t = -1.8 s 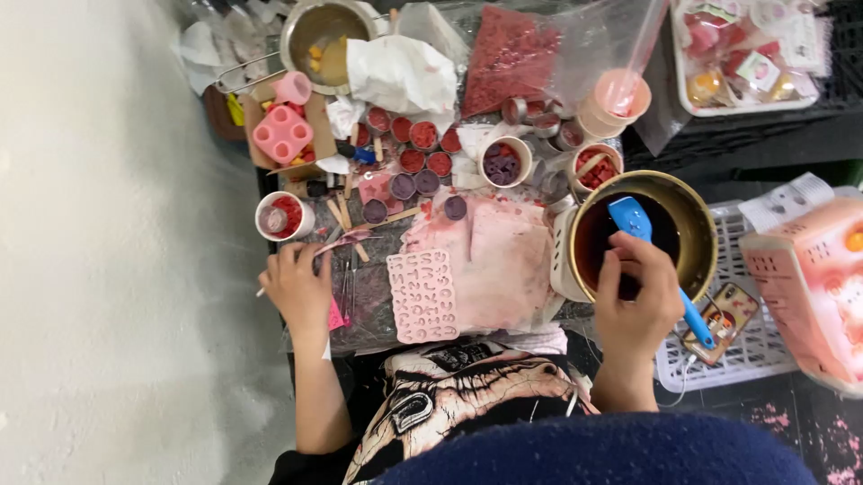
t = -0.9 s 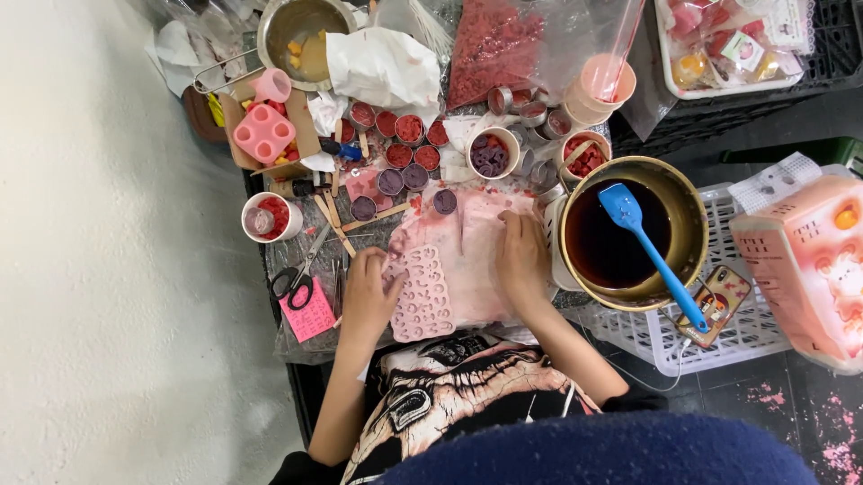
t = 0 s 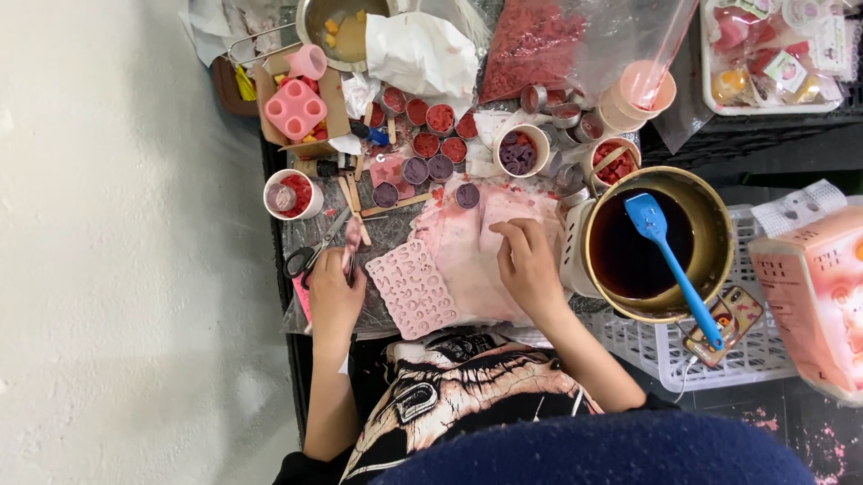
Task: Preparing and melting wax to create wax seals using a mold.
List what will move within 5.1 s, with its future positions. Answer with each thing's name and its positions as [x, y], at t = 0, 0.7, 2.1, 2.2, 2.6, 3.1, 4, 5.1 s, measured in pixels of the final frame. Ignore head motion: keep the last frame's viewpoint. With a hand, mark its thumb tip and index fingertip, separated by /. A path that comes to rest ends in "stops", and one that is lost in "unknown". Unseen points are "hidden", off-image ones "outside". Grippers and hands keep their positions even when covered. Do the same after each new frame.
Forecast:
pink plastic spoon: [349, 252] [349, 244] [465, 219] [503, 217] [618, 239] [640, 259] [635, 273] [638, 276]
thin metal scraping tool: hidden hidden [484, 270] [523, 268] [623, 289] [686, 282] [688, 285] [665, 268]
left hand: [358, 268]/[347, 255] [355, 255]/[345, 266] [491, 251]/[464, 253] [524, 256]/[496, 256] [620, 283]/[619, 280] [640, 270]/[631, 274] [617, 277]/[626, 263] [620, 284]/[624, 271]
right hand: [510, 240]/[502, 225] [517, 271]/[521, 250] [654, 266]/[669, 267] [688, 274]/[703, 269] [635, 284]/[626, 262] [693, 289]/[704, 271] [686, 284]/[696, 301] [666, 276]/[669, 285]

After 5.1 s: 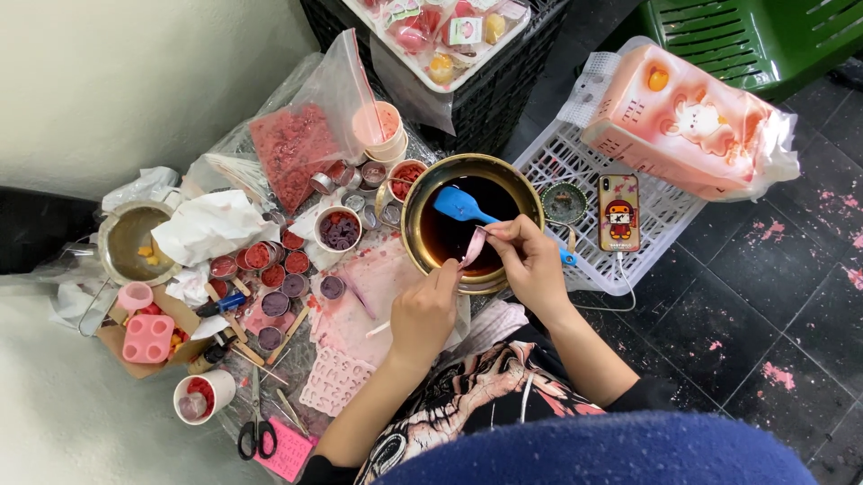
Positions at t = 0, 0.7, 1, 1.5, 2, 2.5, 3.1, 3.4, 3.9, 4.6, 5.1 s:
pink plastic spoon: [467, 259] [453, 256] [441, 246] [449, 242] [465, 234] [467, 229] [461, 231] [460, 241] [447, 229] [453, 233] [452, 237]
thin metal scraping tool: [488, 232] [509, 231] [488, 231] [475, 236] [458, 243] [458, 236] [455, 239] [475, 218] [469, 229] stops
left hand: [459, 276]/[453, 265] [448, 267]/[439, 253] [433, 259]/[427, 247] [443, 258]/[439, 248] [454, 254]/[451, 245] [455, 252]/[450, 240] [449, 254]/[446, 242] [450, 257]/[444, 243] [439, 245]/[435, 237] [445, 248]/[440, 236] [443, 256]/[439, 237]
right hand: [494, 237]/[501, 241] [501, 232]/[506, 228] [500, 240]/[495, 229] [490, 242]/[488, 237] [482, 253]/[470, 245] [479, 244]/[473, 236] [477, 246]/[468, 241] [493, 229]/[482, 222] [483, 238]/[482, 229] [482, 235]/[474, 225] [480, 236]/[471, 228]

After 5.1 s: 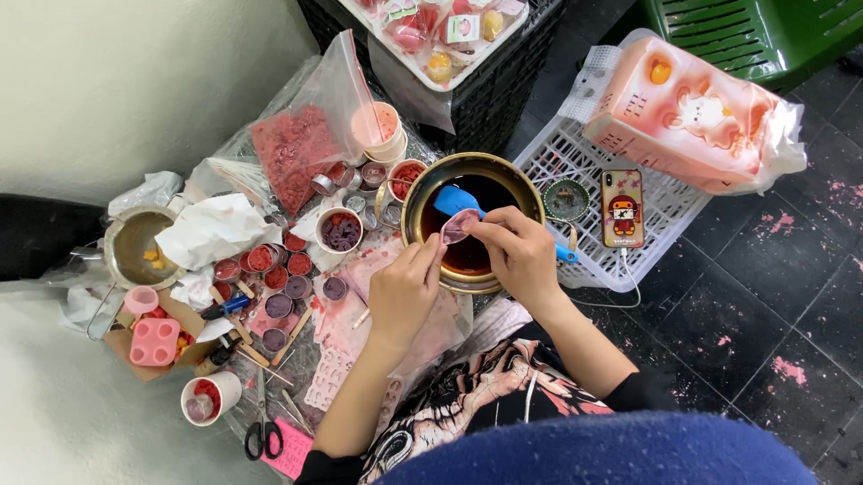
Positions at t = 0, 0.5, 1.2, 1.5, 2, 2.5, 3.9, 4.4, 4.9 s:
pink plastic spoon: [452, 233] [454, 229] [459, 230] [464, 233] [463, 230] [461, 228] [471, 227] [463, 219] [464, 218]
thin metal scraping tool: [467, 230] [463, 230] [450, 239] [474, 225] [477, 223] [470, 229] [489, 225] [473, 222] [481, 215]
left hand: [443, 252]/[439, 233] [446, 245]/[442, 230] [452, 250]/[449, 240] [458, 245]/[455, 237] [454, 247]/[451, 233] [454, 242]/[449, 230] [463, 244]/[459, 231] [456, 238]/[451, 225] [456, 235]/[449, 223]
right hand: [479, 232]/[470, 224] [480, 238]/[470, 229] [474, 235]/[461, 232] [485, 226]/[479, 220] [495, 225]/[487, 218] [485, 232]/[479, 226] [501, 230]/[498, 222] [494, 229]/[482, 219] [500, 221]/[489, 214]

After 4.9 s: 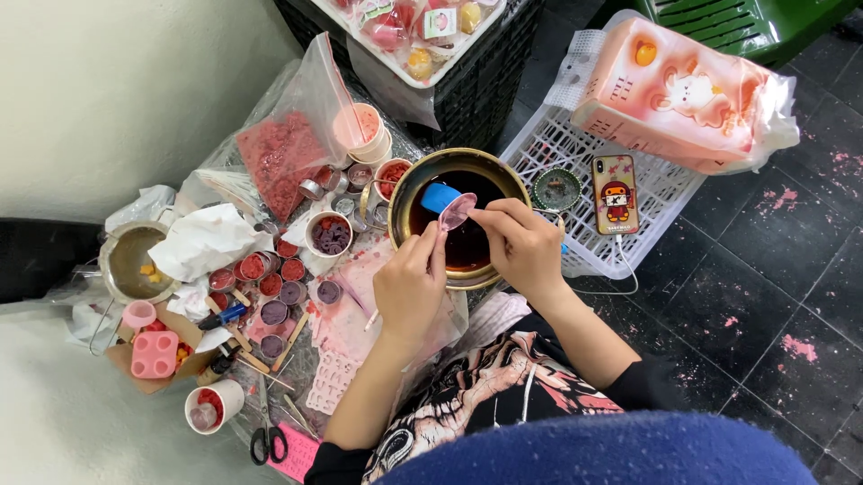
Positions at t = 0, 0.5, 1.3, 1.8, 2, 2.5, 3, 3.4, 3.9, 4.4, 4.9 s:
pink plastic spoon: [450, 218] [438, 211] [436, 205] [438, 208] [437, 207] [441, 208] [438, 207] [442, 210] [429, 219] [405, 215] [414, 224]
thin metal scraping tool: [467, 214] [451, 211] [444, 213] [455, 206] [450, 211] [460, 205] [444, 219] [460, 217] [481, 231] [486, 216] [468, 225]
left hand: [443, 236]/[435, 224] [433, 231]/[426, 217] [430, 222]/[423, 210] [430, 227]/[424, 213] [430, 227]/[423, 212] [433, 228]/[426, 213] [430, 226]/[423, 211] [433, 231]/[427, 210] [424, 234]/[419, 231] [404, 237]/[401, 223] [412, 248]/[409, 212]
right hand: [486, 220]/[475, 213] [475, 220]/[462, 210] [461, 219]/[452, 213] [473, 214]/[463, 206] [465, 216]/[459, 208] [476, 212]/[470, 204] [460, 225]/[455, 219] [477, 223]/[472, 216] [469, 229]/[501, 227] [503, 227]/[491, 214] [496, 231]/[477, 213]

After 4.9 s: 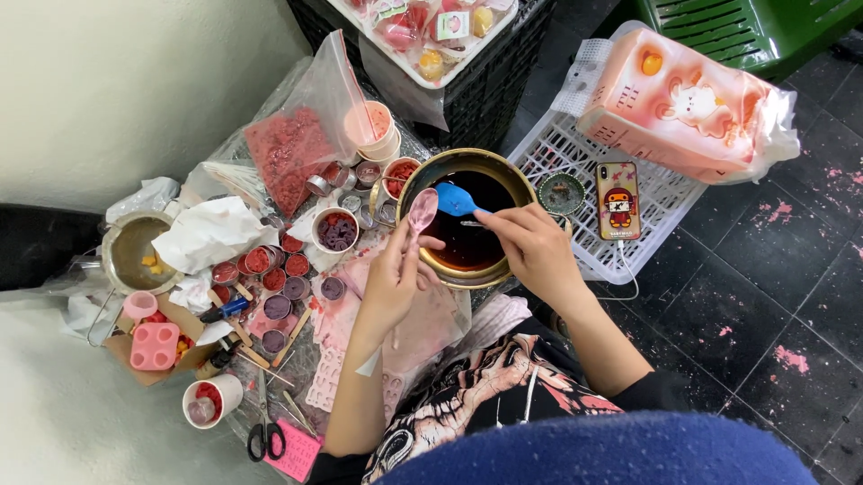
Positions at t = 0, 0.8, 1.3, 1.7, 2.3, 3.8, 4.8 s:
pink plastic spoon: [418, 222] [436, 253] [446, 250] [448, 251] [450, 283] [407, 271] [415, 271]
thin metal scraping tool: [473, 224] [457, 238] [463, 235] [466, 237] [468, 233] [496, 224] [495, 228]
left hand: [416, 246]/[413, 210] [441, 245]/[449, 221] [454, 240]/[463, 224] [457, 240]/[465, 228] [456, 235]/[466, 228] [431, 248]/[432, 219] [412, 250]/[404, 211]
right hand: [501, 230]/[482, 211] [476, 241]/[471, 235] [486, 241]/[475, 234] [488, 240]/[479, 236] [489, 234]/[481, 232] [494, 223]/[504, 220] [476, 237]/[503, 235]

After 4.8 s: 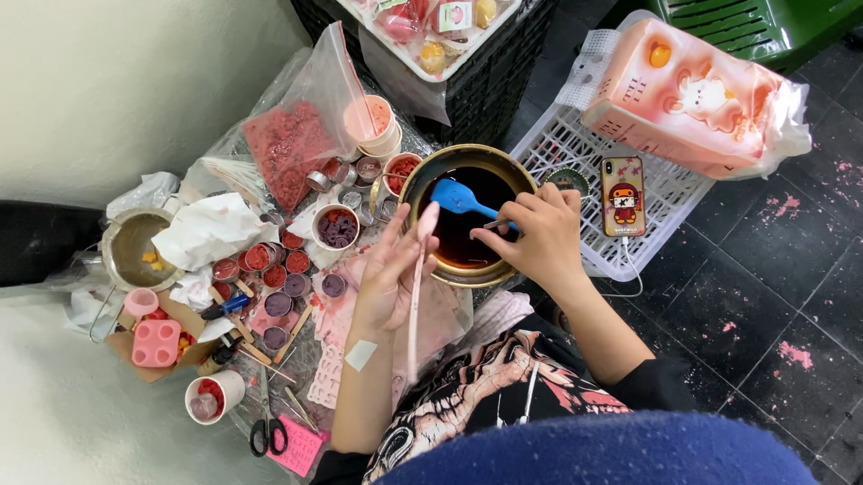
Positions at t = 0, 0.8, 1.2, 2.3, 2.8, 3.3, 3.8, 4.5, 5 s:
pink plastic spoon: [418, 269] [303, 338] [206, 455] [149, 459] stops
light pink alphabet silicone mold: [337, 376] [337, 376] [337, 376] [344, 402] [347, 407] [306, 433] [298, 412] stops
thin metal scraping tool: [496, 225] [496, 223] [493, 213] [476, 195] [461, 212] [451, 224] [387, 276] [374, 338] [340, 355]
slim purple tool: [352, 284] [352, 284] [352, 284] [352, 284] [352, 284] [352, 284] [352, 284] [322, 331] [288, 362]
small tin of purple wax: [333, 286] [333, 286] [333, 286] [333, 286] [333, 286] [333, 286] [335, 294] [316, 268] [316, 268]
left hand: [412, 246]/[404, 206] [362, 306]/[332, 262] [274, 413]/[248, 390] [341, 379]/[320, 373] [339, 400]/[324, 393] [301, 390]/[287, 387] [386, 306]/[355, 298] [334, 329]/[307, 316] [340, 356]/[322, 349]
right hand: [477, 233]/[505, 232] [491, 222]/[494, 217] [491, 206]/[488, 202] [485, 199]/[480, 170] [478, 215]/[472, 203] [458, 234]/[457, 226] [415, 272]/[394, 261] [399, 333]/[379, 326] [367, 355]/[342, 340]

